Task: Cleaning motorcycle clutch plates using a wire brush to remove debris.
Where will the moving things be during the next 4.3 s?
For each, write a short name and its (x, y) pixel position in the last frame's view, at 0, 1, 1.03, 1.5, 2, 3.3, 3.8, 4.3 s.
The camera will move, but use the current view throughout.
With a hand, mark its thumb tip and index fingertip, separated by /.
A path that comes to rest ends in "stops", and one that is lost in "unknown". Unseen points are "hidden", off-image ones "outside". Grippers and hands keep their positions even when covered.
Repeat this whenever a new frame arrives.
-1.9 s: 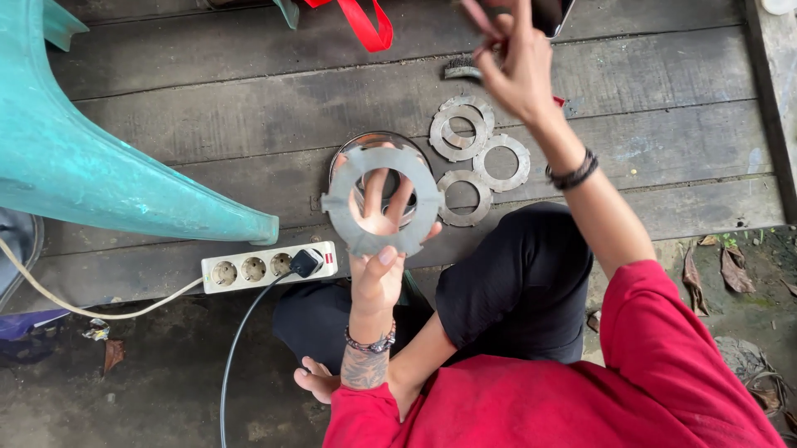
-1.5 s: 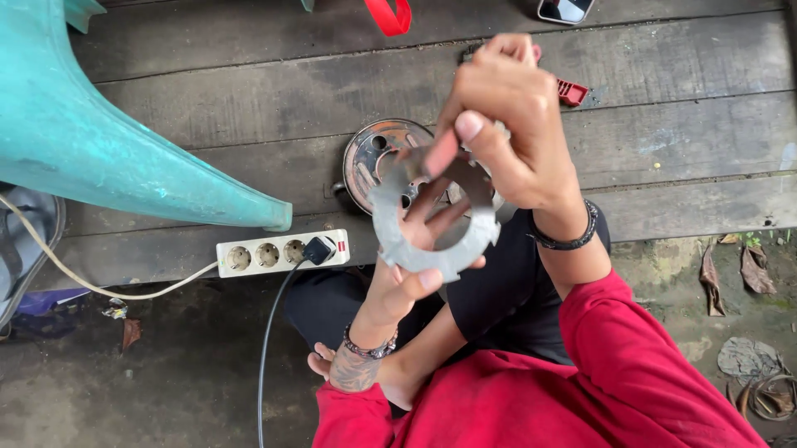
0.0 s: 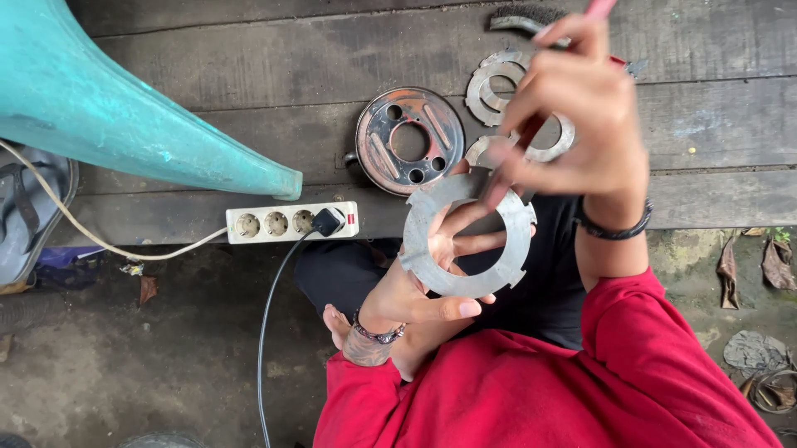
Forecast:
steel clutch plate ring: (470, 234) (465, 219) (465, 220) (476, 221) (476, 221) (449, 238) (450, 229) (443, 219)
small pink-handled wire brush: (544, 102) (504, 108) (508, 106) (513, 111) (498, 118) (578, 123) (617, 108) (523, 139)
left hand: (470, 312)/(463, 169) (477, 290)/(463, 181) (478, 289)/(461, 180) (483, 289)/(493, 212) (491, 290)/(481, 185) (399, 187)/(473, 167) (395, 216)/(439, 160) (429, 310)/(400, 164)
right hand: (490, 146)/(511, 141) (460, 127)/(483, 124) (467, 116)/(491, 113) (427, 166)/(465, 153) (425, 164)/(467, 141) (503, 206)/(533, 155) (557, 173)/(562, 86) (478, 185)/(490, 140)

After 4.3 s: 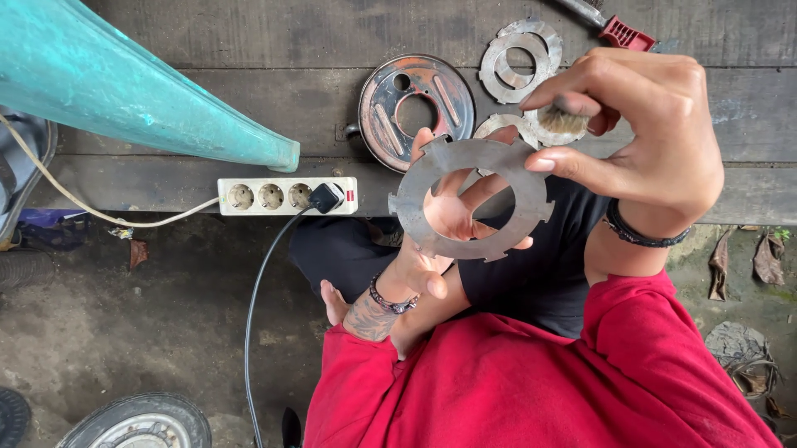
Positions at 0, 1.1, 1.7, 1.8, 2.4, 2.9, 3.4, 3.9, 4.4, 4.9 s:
steel clutch plate ring: (471, 199) (441, 188) (434, 185) (434, 185) (435, 183) (426, 175) (450, 176) (479, 186) (493, 205) (494, 193)
small pink-handled wire brush: (578, 115) (564, 153) (556, 172) (558, 168) (545, 207) (547, 207) (524, 210) (523, 210) (544, 156) (539, 191)
left hand: (445, 297)/(425, 130) (402, 169)/(420, 121) (455, 285)/(381, 158) (453, 287)/(378, 161) (461, 282)/(383, 150) (453, 273)/(373, 152) (485, 271)/(413, 140) (505, 244)/(462, 123) (479, 294)/(487, 143) (507, 295)/(476, 146)
right hand: (516, 164)/(536, 111) (535, 173)/(545, 155) (523, 185)/(529, 173) (526, 186)/(534, 171) (513, 220)/(514, 205) (513, 225)/(517, 206) (489, 225)/(492, 208) (492, 228)/(494, 213) (499, 191)/(522, 180) (495, 191)/(512, 186)

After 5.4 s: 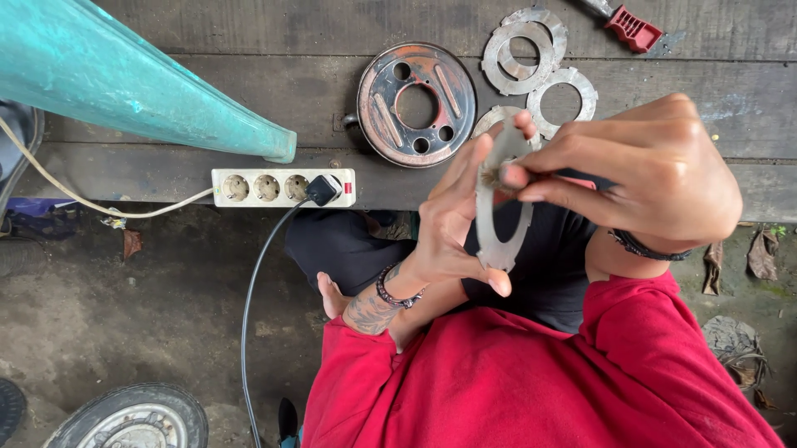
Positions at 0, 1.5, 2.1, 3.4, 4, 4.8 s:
steel clutch plate ring: (504, 193) (515, 214) (504, 210) (476, 191) (480, 201) (481, 208)
small pink-handled wire brush: (567, 182) (597, 119) (596, 115) (602, 99) (581, 104) (614, 78)
left hand: (521, 297)/(498, 143) (474, 266)/(537, 176) (460, 264)/(521, 184) (452, 160)/(491, 118) (458, 177)/(504, 131) (435, 237)/(508, 145)
right hand: (529, 184)/(541, 173) (528, 175)/(532, 166) (525, 177)/(526, 164) (512, 133)/(520, 127) (509, 135)/(516, 136) (553, 120)/(554, 115)

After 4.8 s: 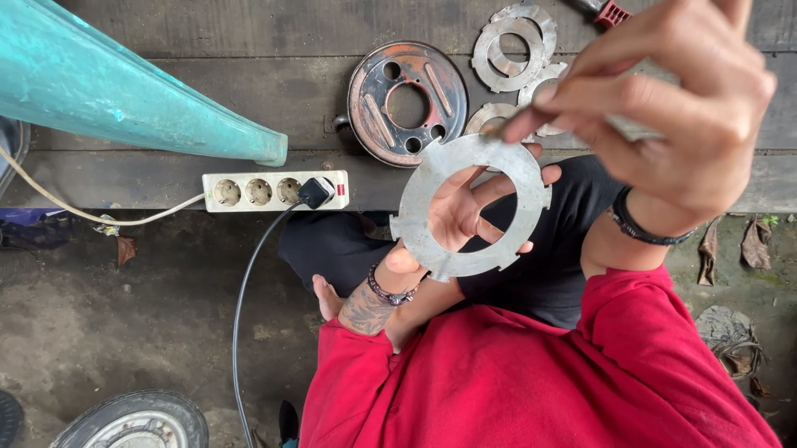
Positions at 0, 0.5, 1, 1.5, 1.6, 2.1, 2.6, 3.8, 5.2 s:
steel clutch plate ring: (472, 205) (468, 206) (465, 208) (467, 202) (473, 207) (490, 207) (489, 208) (486, 197) (471, 199)
small pink-handled wire brush: (598, 72) (596, 98) (595, 98) (590, 83) (595, 95) (571, 120) (565, 118) (536, 167) (553, 135)
left hand: (427, 235)/(498, 141) (422, 237)/(501, 140) (394, 269)/(499, 140) (397, 263)/(486, 157) (419, 266)/(493, 153) (462, 280)/(511, 168) (491, 246)/(514, 142) (466, 252)/(502, 150) (444, 278)/(470, 131)
right hand: (538, 116)/(539, 111) (519, 144)/(518, 145) (523, 141)/(526, 143) (534, 128)/(535, 125) (526, 138)/(530, 135) (505, 154)/(513, 145) (507, 171)/(511, 164) (489, 198)/(489, 195) (517, 142)/(529, 129)

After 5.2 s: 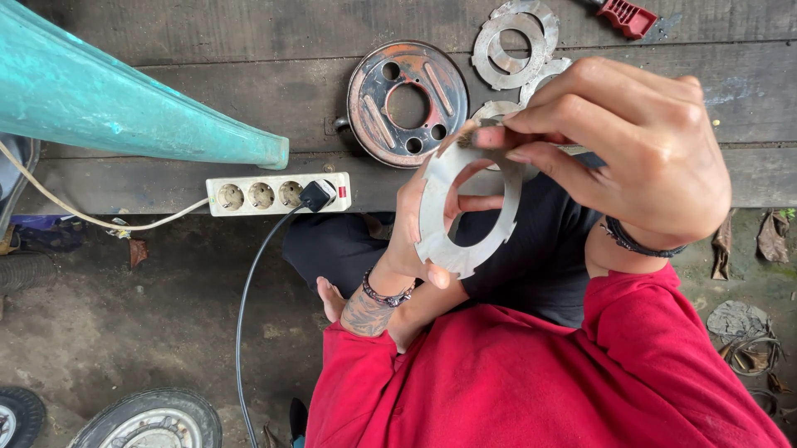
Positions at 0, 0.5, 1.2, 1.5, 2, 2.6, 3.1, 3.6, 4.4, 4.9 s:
steel clutch plate ring: (471, 200) (431, 196) (415, 182) (414, 165) (407, 161) (401, 169) (410, 180) (423, 174) (551, 38) (542, 53)
small pink-handled wire brush: (554, 136) (559, 170) (546, 195) (535, 208) (532, 202) (534, 184) (542, 165) (575, 153) (727, 62) (704, 48)
left hand: (444, 281)/(470, 131) (412, 296)/(410, 124) (402, 239)/(378, 106) (414, 191)/(369, 106) (444, 250)/(367, 108) (405, 201)/(348, 114) (416, 229)/(358, 123) (381, 147)/(391, 92) (355, 170)/(452, 110) (451, 210)/(453, 126)
right hand: (517, 143)/(529, 130) (531, 182)/(526, 160) (526, 202)/(517, 180) (506, 217)/(501, 202) (503, 209)/(501, 198) (507, 192)/(505, 174) (520, 173)/(513, 156) (536, 175)/(565, 119) (675, 34)/(702, 22) (679, 23)/outside

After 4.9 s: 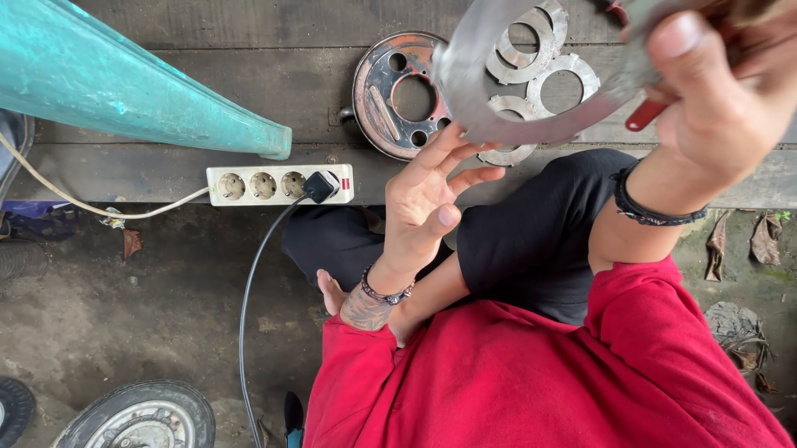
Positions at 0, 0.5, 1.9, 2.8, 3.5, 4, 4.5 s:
steel clutch plate ring: (548, 52) (485, 113) (448, 211) (478, 219) (492, 205) (487, 241) (498, 211)
small pink-handled wire brush: (710, 50) (625, 47) (675, 99) (596, 134) (579, 175) (609, 135) (611, 128)
left hand: (457, 206)/(460, 122) (456, 218)/(444, 134) (438, 113)/(513, 157) (468, 165)/(541, 182) (463, 148)/(542, 179) (456, 162)/(574, 217) (462, 314)/(526, 253)
right hand: (685, 25)/outside (558, 77)/(582, 74) (577, 181)/(579, 99) (509, 188)/(522, 124) (506, 174)/(523, 144) (521, 182)/(522, 157) (592, 142)/(591, 111)

